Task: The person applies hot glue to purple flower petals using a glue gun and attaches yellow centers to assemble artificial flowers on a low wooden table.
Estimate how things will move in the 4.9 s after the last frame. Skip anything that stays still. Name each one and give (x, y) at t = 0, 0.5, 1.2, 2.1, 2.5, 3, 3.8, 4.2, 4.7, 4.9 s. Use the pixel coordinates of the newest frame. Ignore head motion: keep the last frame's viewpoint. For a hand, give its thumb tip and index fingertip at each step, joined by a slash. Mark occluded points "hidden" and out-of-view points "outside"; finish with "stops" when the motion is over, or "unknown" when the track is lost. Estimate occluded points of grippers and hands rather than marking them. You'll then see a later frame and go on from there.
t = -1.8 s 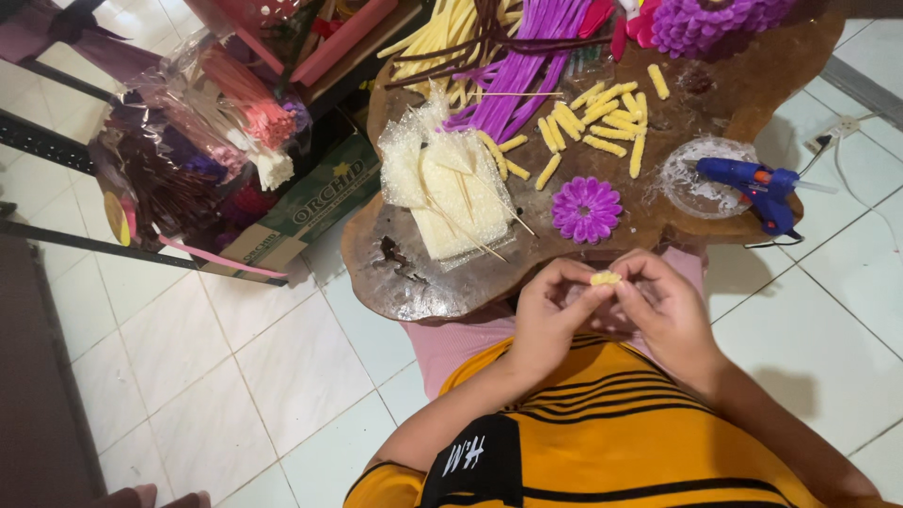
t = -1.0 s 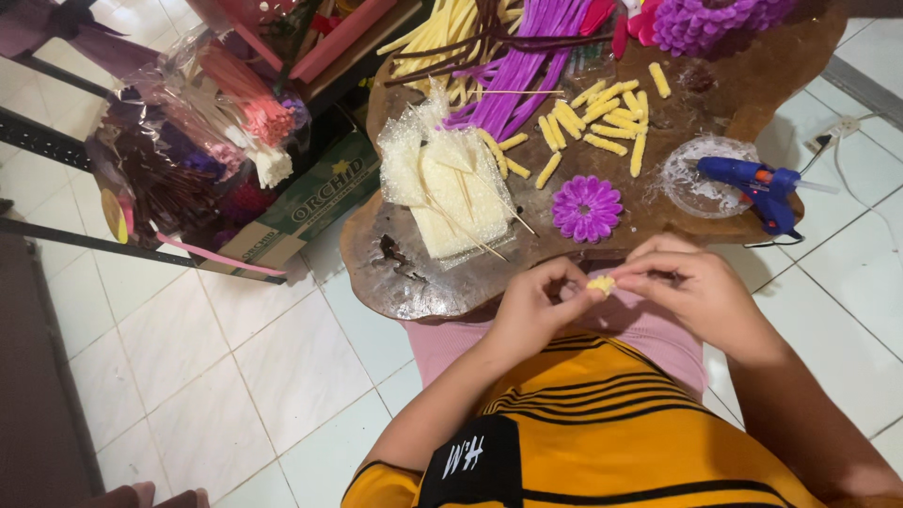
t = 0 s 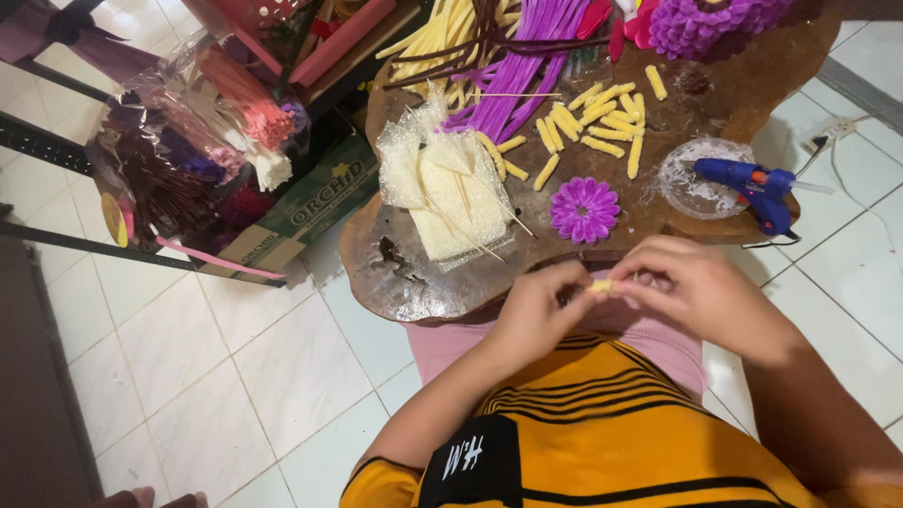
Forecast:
yellow pipe-cleaner flower center: (601, 286) (598, 282) (601, 291) (585, 276) (590, 278) (589, 279) (608, 291) (603, 281) (618, 233) (626, 212)
left hand: (605, 295)/(589, 302) (598, 291)/(587, 294) (604, 297)/(594, 289) (571, 280)/(565, 277) (589, 283)/(581, 279) (591, 289)/(581, 282) (602, 288)/(602, 280) (602, 280)/(599, 274) (613, 233)/(608, 232) (621, 214)/(617, 212)
right hand: (617, 299)/(606, 287) (614, 284)/(608, 282) (617, 293)/(612, 288) (605, 286)/(604, 262) (603, 288)/(604, 276) (606, 285)/(607, 280) (620, 286)/(618, 280) (617, 277)/(613, 268) (731, 251)/(740, 270) (744, 234)/(813, 203)

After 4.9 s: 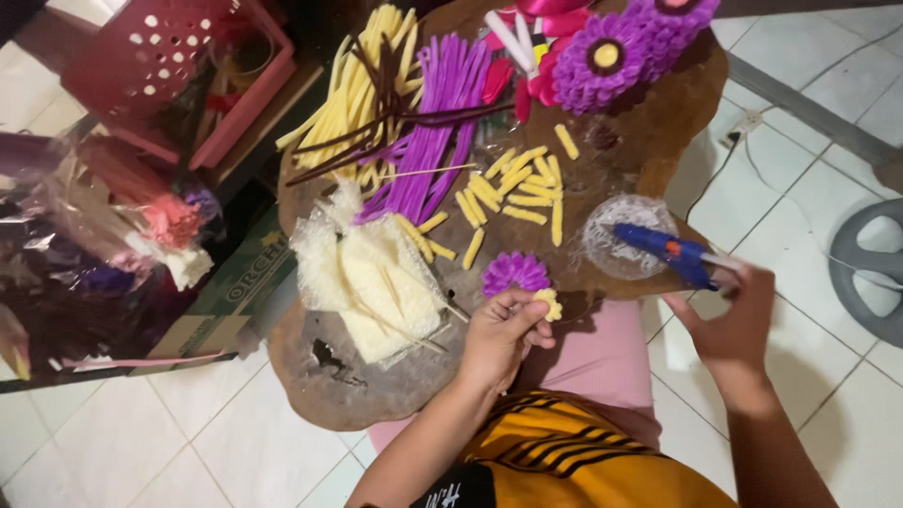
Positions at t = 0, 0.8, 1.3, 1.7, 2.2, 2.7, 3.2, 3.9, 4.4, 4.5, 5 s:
yellow pipe-cleaner flower center: (549, 303) (589, 265) (619, 268) (625, 275) (630, 282) (629, 282) (599, 265) (554, 268) (525, 301) (519, 305) (510, 304)
blue hot glue gun: (672, 253) (756, 241) (754, 255) (754, 253) (755, 256) (758, 257) (696, 234) (662, 250) stops
left hand: (544, 307)/(541, 302) (579, 272)/(586, 256) (607, 272)/(606, 259) (611, 279)/(610, 266) (615, 286)/(614, 271) (615, 286)/(614, 272) (588, 273)/(583, 259) (547, 277)/(540, 264) (513, 312)/(508, 296) (506, 315)/(502, 299) (501, 315)/(496, 303)
right hand: (667, 299)/(725, 267) (737, 256)/(733, 237) (739, 275)/(726, 259) (739, 275)/(724, 268) (739, 278)/(724, 275) (744, 280)/(724, 267) (680, 251)/(692, 240) (745, 327)/(781, 271) (529, 321)/(543, 274) (519, 323)/(531, 283) (514, 320)/(525, 295)

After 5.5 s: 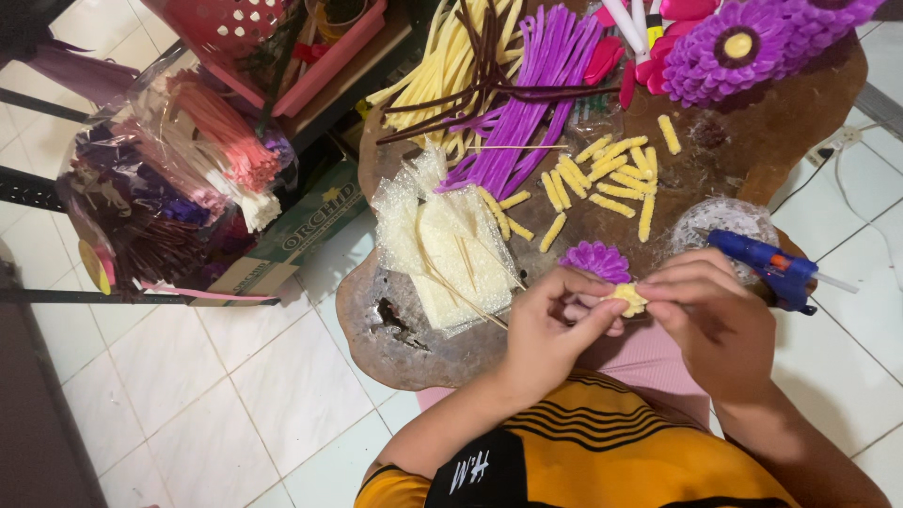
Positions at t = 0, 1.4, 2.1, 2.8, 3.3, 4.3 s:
yellow pipe-cleaner flower center: (628, 299) (620, 299) (614, 287) (602, 305) (589, 318) (594, 327)
left hand: (619, 310)/(606, 297) (621, 311)/(604, 312) (605, 297)/(602, 283) (590, 307)/(587, 296) (582, 324)/(579, 317) (588, 327)/(585, 318)
right hand: (646, 302)/(642, 295) (634, 301)/(635, 290) (625, 288)/(627, 281) (605, 301)/(601, 304) (599, 324)/(600, 320) (602, 325)/(598, 330)

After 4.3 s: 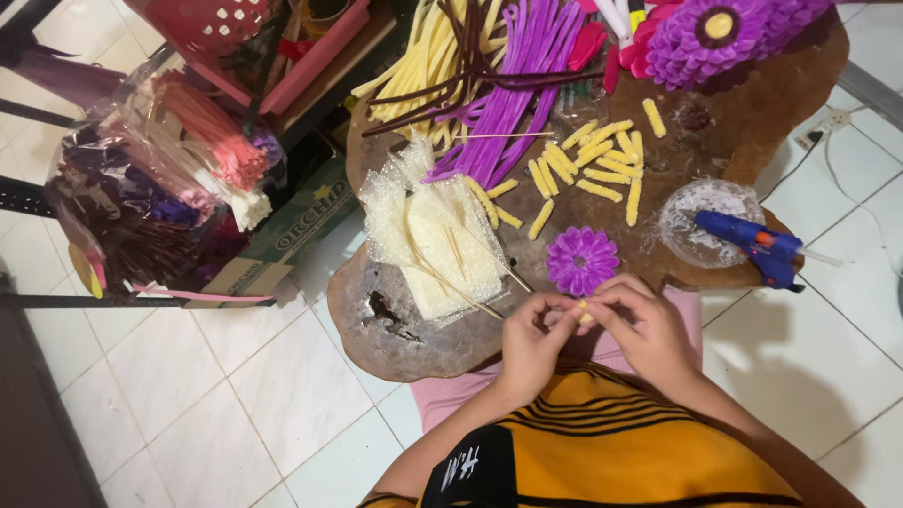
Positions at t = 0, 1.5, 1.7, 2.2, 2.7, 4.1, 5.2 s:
yellow pipe-cleaner flower center: (584, 310) (589, 283) (585, 284) (587, 286) (590, 288) (604, 282) (591, 292)
left hand: (578, 311)/(575, 302) (589, 290)/(570, 272) (583, 284)/(581, 287) (590, 288)/(586, 292) (589, 295)/(586, 290) (608, 297)/(598, 268) (578, 299)/(583, 280)
right hand: (592, 308)/(588, 314) (604, 280)/(597, 280) (600, 291)/(598, 282) (603, 298)/(600, 287) (601, 290)/(597, 286) (618, 279)/(618, 275) (603, 303)/(612, 277)

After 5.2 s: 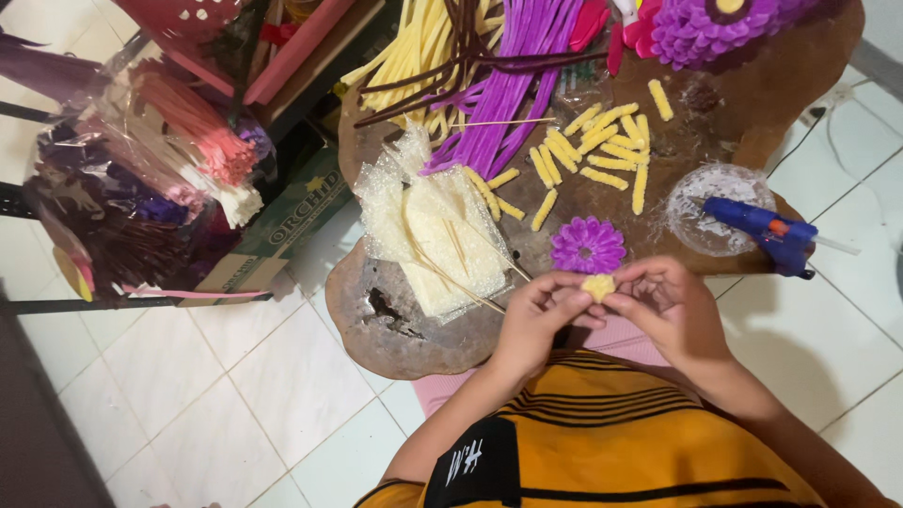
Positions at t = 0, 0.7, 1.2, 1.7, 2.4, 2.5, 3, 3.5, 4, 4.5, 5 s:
yellow pipe-cleaner flower center: (598, 286) (599, 281) (638, 295) (623, 286) (636, 275) (651, 269) (662, 270) (663, 272) (663, 268) stops
blue hot glue gun: (768, 231) (768, 231) (768, 231) (762, 228) (831, 273) (821, 287) (780, 291) (774, 293) (777, 294) (772, 299) (775, 302)
left hand: (585, 294)/(590, 274) (592, 285)/(606, 263) (627, 311)/(640, 274) (609, 291)/(620, 268) (625, 279)/(641, 258) (639, 275)/(655, 252) (649, 276)/(667, 253) (652, 278)/(666, 254) (650, 280)/(663, 252) (647, 278)/(654, 248) (646, 278)/(649, 247)
right hand: (612, 298)/(620, 271) (640, 300)/(640, 286) (779, 301)/(849, 245) (756, 245)/(776, 236) (810, 294)/(818, 255) (798, 310)/(810, 266) (766, 320)/(781, 272) (760, 320)/(772, 280) (764, 322)/(775, 280) (757, 327)/(771, 297) (758, 330)/(769, 294)

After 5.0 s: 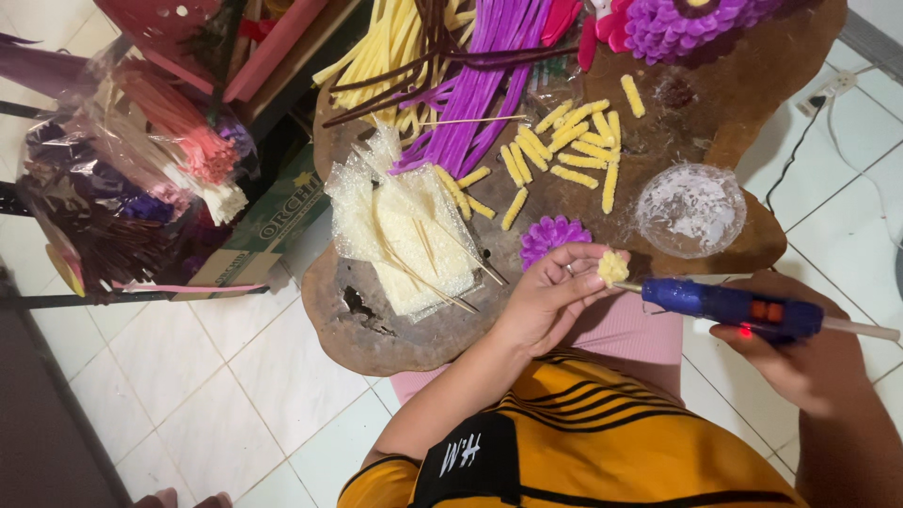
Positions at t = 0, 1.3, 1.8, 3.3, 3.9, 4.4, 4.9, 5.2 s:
left hand: (599, 283)/(604, 251) (602, 285)/(608, 255) (600, 285)/(609, 254) (600, 284)/(615, 257) (598, 288)/(610, 260) (594, 288)/(606, 260) (600, 294)/(611, 271) (592, 287)/(601, 264)
right hand: (719, 334)/(732, 297) (720, 337)/(737, 305) (730, 334)/(747, 304) (733, 331)/(752, 303) (731, 332)/(757, 293) stops

